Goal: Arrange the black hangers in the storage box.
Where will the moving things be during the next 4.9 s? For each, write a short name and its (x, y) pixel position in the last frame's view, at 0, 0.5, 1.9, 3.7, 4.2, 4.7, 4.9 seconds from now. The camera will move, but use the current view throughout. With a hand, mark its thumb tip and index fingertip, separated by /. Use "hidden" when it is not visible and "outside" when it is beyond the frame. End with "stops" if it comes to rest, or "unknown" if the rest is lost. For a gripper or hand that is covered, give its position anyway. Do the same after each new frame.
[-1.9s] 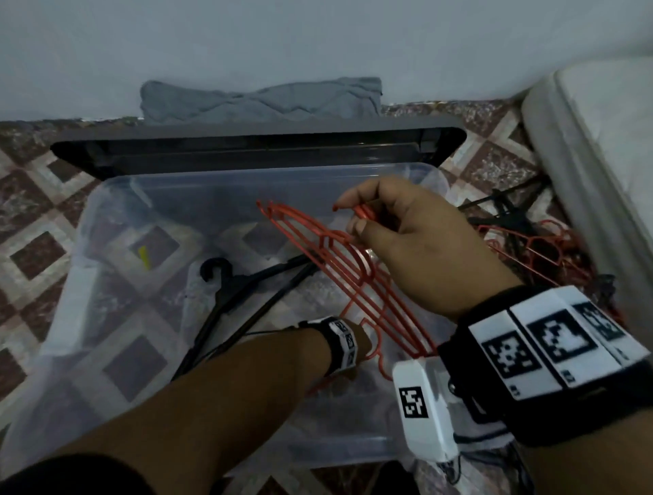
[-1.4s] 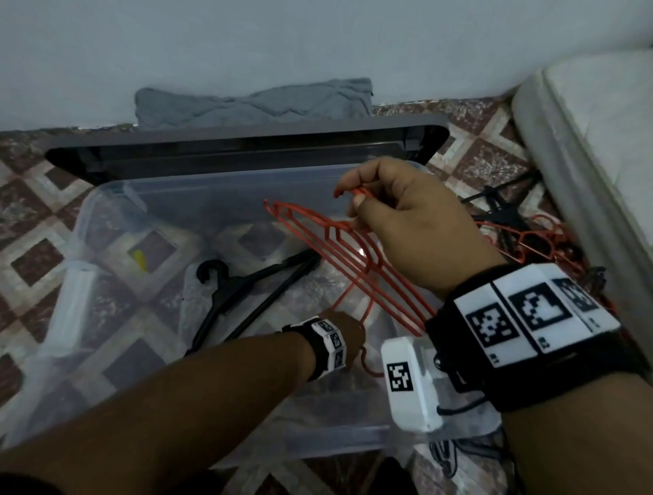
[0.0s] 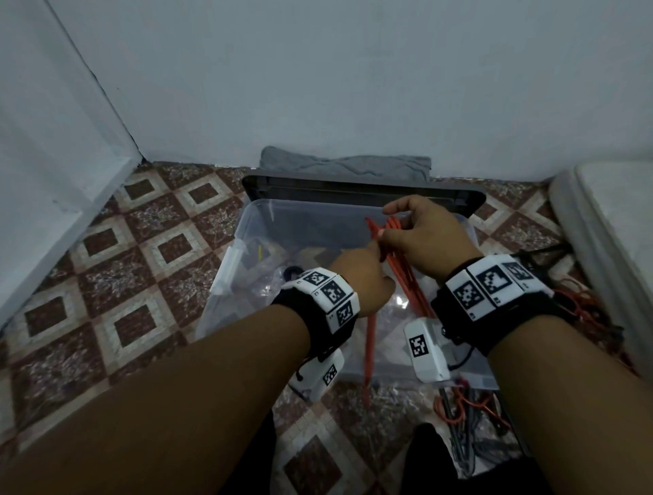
bunch of red hangers: (406, 270) (399, 269) (392, 286) (390, 307) (394, 329) stops
red plastic hanger: (371, 322) (393, 329) (385, 293) (392, 303) (397, 324) stops
left hand: (389, 273)/(382, 250) (345, 263)/(348, 250) (366, 257)/(359, 255) unknown
right hand: (380, 234)/(384, 214) (396, 222)/(389, 208) (382, 232)/(381, 217) (412, 274)/(414, 273) (417, 281)/(418, 282) (417, 279)/(419, 286) (417, 279)/(422, 285)

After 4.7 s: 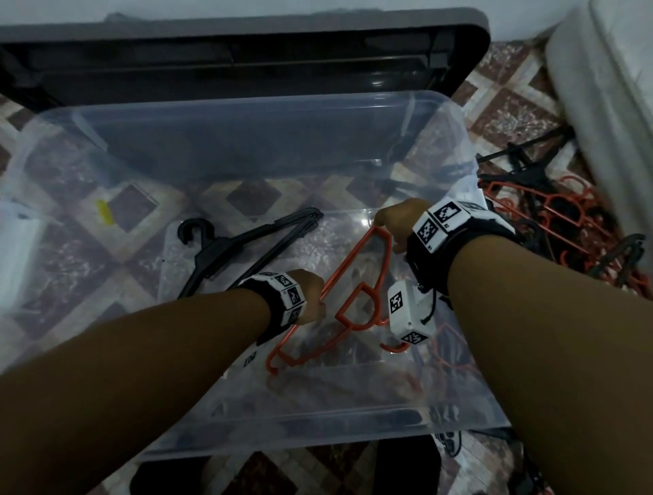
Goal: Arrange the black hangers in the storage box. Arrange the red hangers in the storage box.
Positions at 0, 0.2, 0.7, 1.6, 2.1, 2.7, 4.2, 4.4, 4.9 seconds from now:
red plastic hanger: hidden hidden hidden hidden outside outside (621, 403) outside outside
red plastic hanger: hidden hidden hidden outside outside outside (596, 407) (646, 402) outside
left hand: (323, 308)/(309, 303) (324, 307)/(309, 302) (324, 253)/(321, 231) (640, 410)/(625, 372) (514, 457)/(525, 420) (552, 434)/(542, 423) (610, 429)/(602, 423) outside/(605, 403) outside
right hand: (372, 217)/(376, 226) (373, 217)/(381, 227) outside/(456, 14) outside outside outside (607, 402)/(604, 402) outside outside

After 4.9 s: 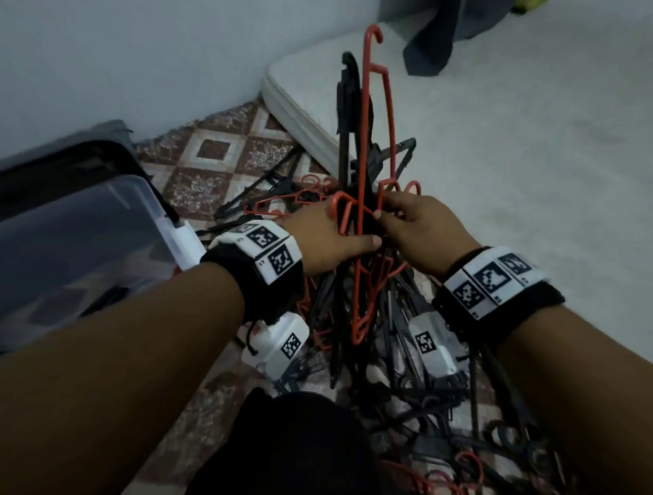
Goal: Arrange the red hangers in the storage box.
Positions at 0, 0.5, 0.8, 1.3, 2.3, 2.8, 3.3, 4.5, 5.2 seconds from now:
tangled bunch of red and black hangers: (359, 209) (360, 123) (358, 207) (366, 199) hidden hidden hidden outside outside
red plastic hanger: (375, 184) (385, 83) (369, 180) (370, 167) hidden hidden hidden outside outside
red plastic hanger: (367, 235) (369, 152) (366, 232) (377, 220) hidden hidden hidden (71, 378) (80, 389)
left hand: (381, 236)/(373, 232) (379, 143)/(368, 156) (368, 236)/(345, 253) (377, 219)/(348, 255) unknown
right hand: (377, 212)/(374, 221) (387, 110)/(374, 117) (373, 214)/(378, 221) (381, 192)/(384, 194) unknown

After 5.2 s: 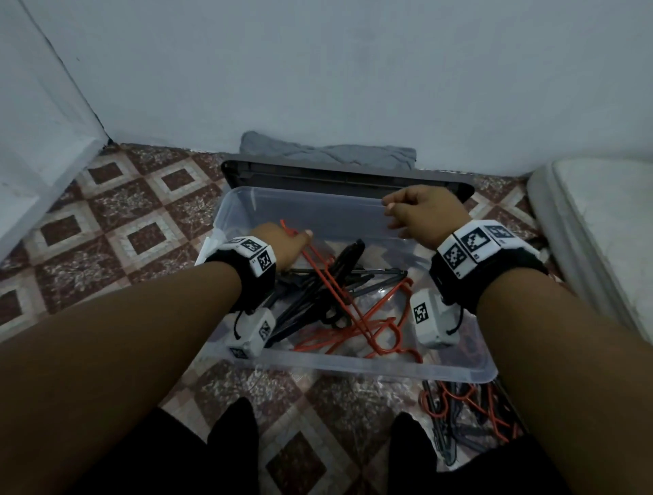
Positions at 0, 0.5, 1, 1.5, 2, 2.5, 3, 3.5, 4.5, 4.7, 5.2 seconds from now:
red plastic hanger: (337, 286) (332, 285) (331, 287) (326, 272) (351, 216) (395, 227) (397, 260) (408, 255) (372, 269) (375, 268) (400, 259)
red plastic hanger: (352, 335) (352, 335) (352, 335) (352, 335) (352, 335) (352, 335) (366, 322) (327, 248) (346, 272) (341, 275) (286, 279)
left hand: (307, 231)/(290, 258) (300, 261)/(282, 258) (337, 260)/(325, 251) (325, 248)/(328, 216) (332, 189)/(356, 157) (354, 264)/(338, 258) (324, 310)/(326, 312) (258, 153)/(271, 177) (346, 214)/(341, 209) (357, 230)/(359, 222) (329, 212)/(337, 206)
right hand: (391, 207)/(382, 208) (387, 223)/(386, 231) (384, 224)/(383, 230) (390, 223)/(388, 230) (395, 180)/(404, 160) (390, 201)/(387, 200) (408, 196)/(400, 196) (419, 198)/(400, 197) (354, 227)/(363, 237) (360, 231)/(377, 243) (399, 209)/(383, 205)

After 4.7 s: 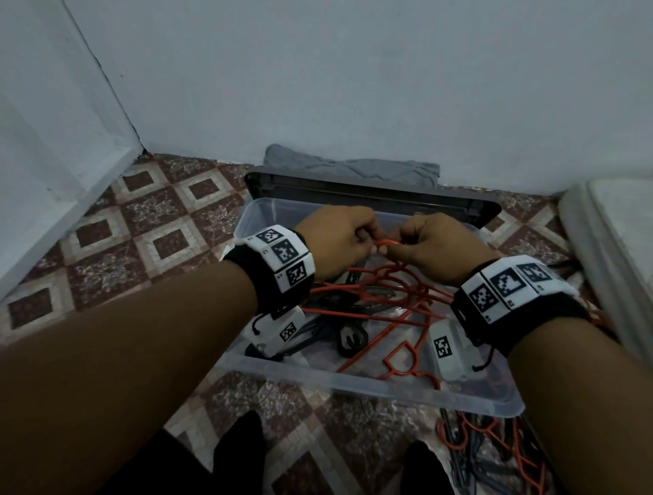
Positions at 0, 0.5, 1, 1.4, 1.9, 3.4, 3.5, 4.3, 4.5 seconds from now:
red plastic hanger: (393, 286) (420, 278) (389, 302) (390, 272) (390, 272) (376, 205) (385, 233) (391, 342) (392, 346)
red plastic hanger: (357, 291) (301, 292) (376, 302) (386, 276) (385, 277) (364, 210) (370, 237) (390, 344) (391, 348)
left hand: (376, 245)/(378, 237) (347, 226)/(356, 220) (383, 233)/(393, 220) (352, 263)/(349, 234) (359, 282)/(336, 300) (341, 221)/(327, 238) (344, 236)/(334, 244) (370, 329)/(369, 329) (367, 340)/(367, 338)
right hand: (379, 247)/(396, 260) (420, 226)/(404, 221) (383, 247)/(375, 222) (405, 211)/(384, 214) (428, 218)/(403, 213) (444, 180)/(436, 191) (424, 192)/(420, 208) (417, 317)/(425, 318) (418, 326)/(426, 324)

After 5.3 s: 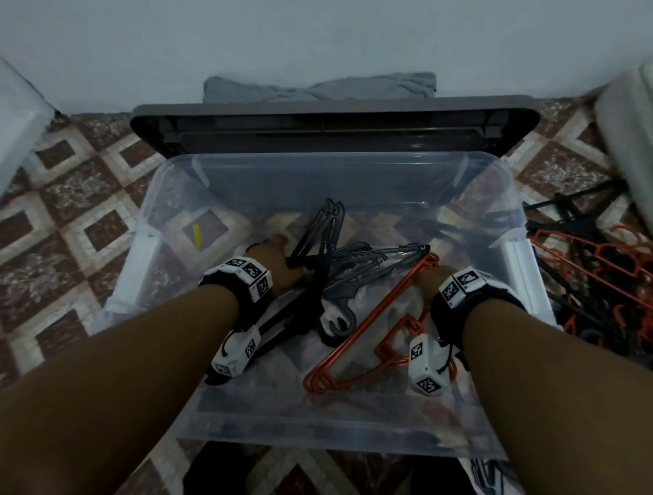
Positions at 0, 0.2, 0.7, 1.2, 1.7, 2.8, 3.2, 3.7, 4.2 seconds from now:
black plastic hanger: (306, 267) (303, 272) (252, 252) (204, 161) (388, 229) (422, 152) (312, 161) (321, 241) (356, 296)
black plastic hanger: (318, 286) (318, 286) (303, 283) (223, 367) (298, 271) (200, 104) (246, 167) (317, 247) (353, 283)
left hand: (304, 267)/(283, 250) (296, 269)/(280, 265) (278, 215)/(263, 217) (88, 85)/(142, 169) (281, 263)/(256, 255) (122, 143)/(157, 164) (196, 187)/(221, 195) (274, 251)/(276, 286) (276, 300)/(272, 268)
right hand: (412, 279)/(417, 277) (411, 270)/(414, 263) (386, 209)/(394, 201) (413, 159)/(409, 162) (412, 119)/(413, 137) outside/(498, 4) outside (351, 16)/outside (290, 139)/(243, 140)

